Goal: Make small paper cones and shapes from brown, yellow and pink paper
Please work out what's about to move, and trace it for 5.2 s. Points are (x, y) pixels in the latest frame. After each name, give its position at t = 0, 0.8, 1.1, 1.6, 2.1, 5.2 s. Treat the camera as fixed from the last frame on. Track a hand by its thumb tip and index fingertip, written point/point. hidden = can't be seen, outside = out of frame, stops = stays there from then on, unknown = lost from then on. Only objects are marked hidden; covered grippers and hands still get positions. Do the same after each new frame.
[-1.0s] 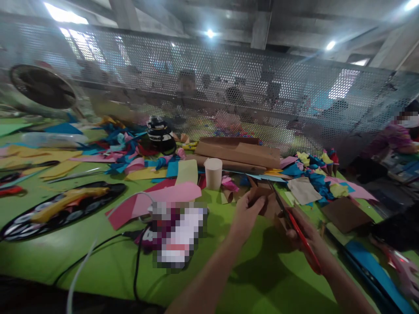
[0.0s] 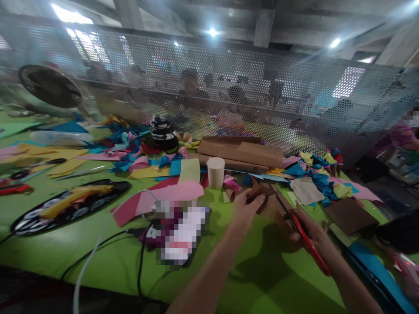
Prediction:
red-handled scissors: (299, 229) (294, 225) stops
right hand: (286, 231)/(282, 217) (286, 227)/(280, 210) (282, 228)/(277, 208) (282, 228)/(276, 209) (283, 226)/(277, 211) (282, 233)/(280, 220)

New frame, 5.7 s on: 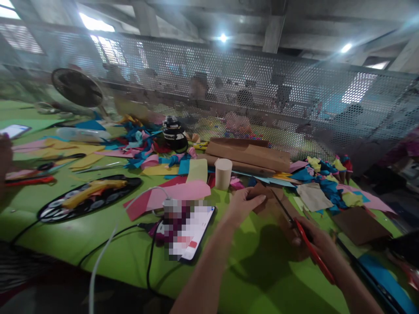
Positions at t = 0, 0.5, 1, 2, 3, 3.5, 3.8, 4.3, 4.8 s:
red-handled scissors: (301, 230) (306, 211) (325, 225) (325, 225) (325, 225) (325, 225) (325, 225) (325, 225) hidden
small brown paper piece: (264, 196) (272, 199) (282, 207) (289, 213) (288, 212) (293, 212) stops
larger brown paper sheet: (286, 224) (303, 241) stops
left hand: (270, 197)/(268, 195) (272, 202)/(273, 201) (285, 215)/(284, 215) (291, 218)/(291, 217) (285, 210)/(286, 208) (288, 217)/(290, 207) (287, 216)/(288, 207) (289, 222)/(293, 209) (284, 213)/(288, 210)
right hand: (292, 237)/(288, 227) (310, 216)/(310, 205) (290, 224)/(286, 218) (293, 221)/(291, 223) (294, 220)/(292, 222) (296, 216)/(299, 220) (295, 217)/(298, 219) (297, 216)/(301, 216) (307, 211)/(306, 215)

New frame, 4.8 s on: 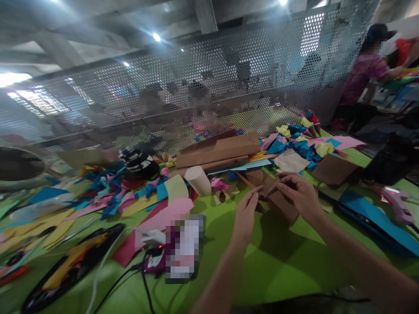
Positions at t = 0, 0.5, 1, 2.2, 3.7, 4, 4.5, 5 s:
left hand: (259, 194)/(264, 188) (266, 198)/(269, 192) (268, 202)/(272, 203) (265, 198)/(269, 200) (263, 197)/(264, 200) (267, 200)/(270, 196) stops
right hand: (278, 183)/(279, 186) (279, 182)/(280, 187) (277, 185)/(279, 188) (276, 188)/(278, 189) (279, 185)/(279, 188) (276, 190)/(276, 192) (274, 195)/(273, 190) (275, 193)/(276, 197)

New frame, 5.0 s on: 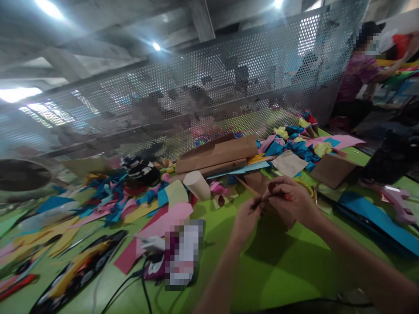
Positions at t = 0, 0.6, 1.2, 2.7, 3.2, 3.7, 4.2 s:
small brown paper piece: (265, 195) (267, 192) (270, 189) (266, 204) (263, 201) stops
left hand: (265, 204)/(269, 201) (262, 201)/(266, 204) (259, 199)/(264, 205) (267, 207)/(271, 213) (254, 195)/(260, 194) (263, 205)/(262, 197) (254, 196)/(257, 201)

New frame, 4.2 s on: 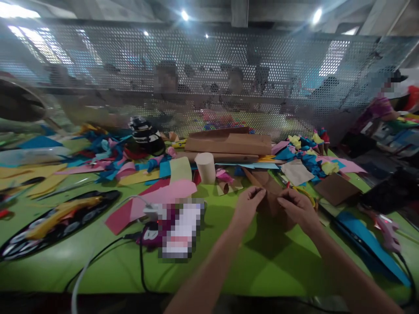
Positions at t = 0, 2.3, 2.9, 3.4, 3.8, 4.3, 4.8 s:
small brown paper piece: (272, 196) (272, 208) stops
pink hot glue gun: (386, 230) hidden (325, 215) (321, 216) (320, 217) stops
left hand: (268, 191)/(267, 197) (275, 201)/(279, 201) (278, 208)/(282, 212) stops

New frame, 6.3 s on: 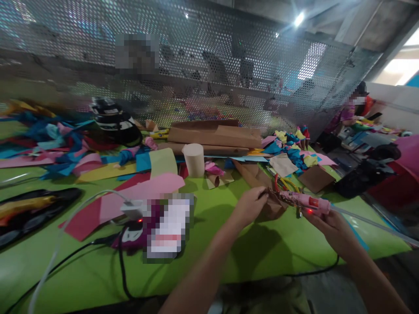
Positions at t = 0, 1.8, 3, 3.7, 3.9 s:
small brown paper piece: (267, 196) (266, 199) (266, 199) (271, 202) (272, 206)

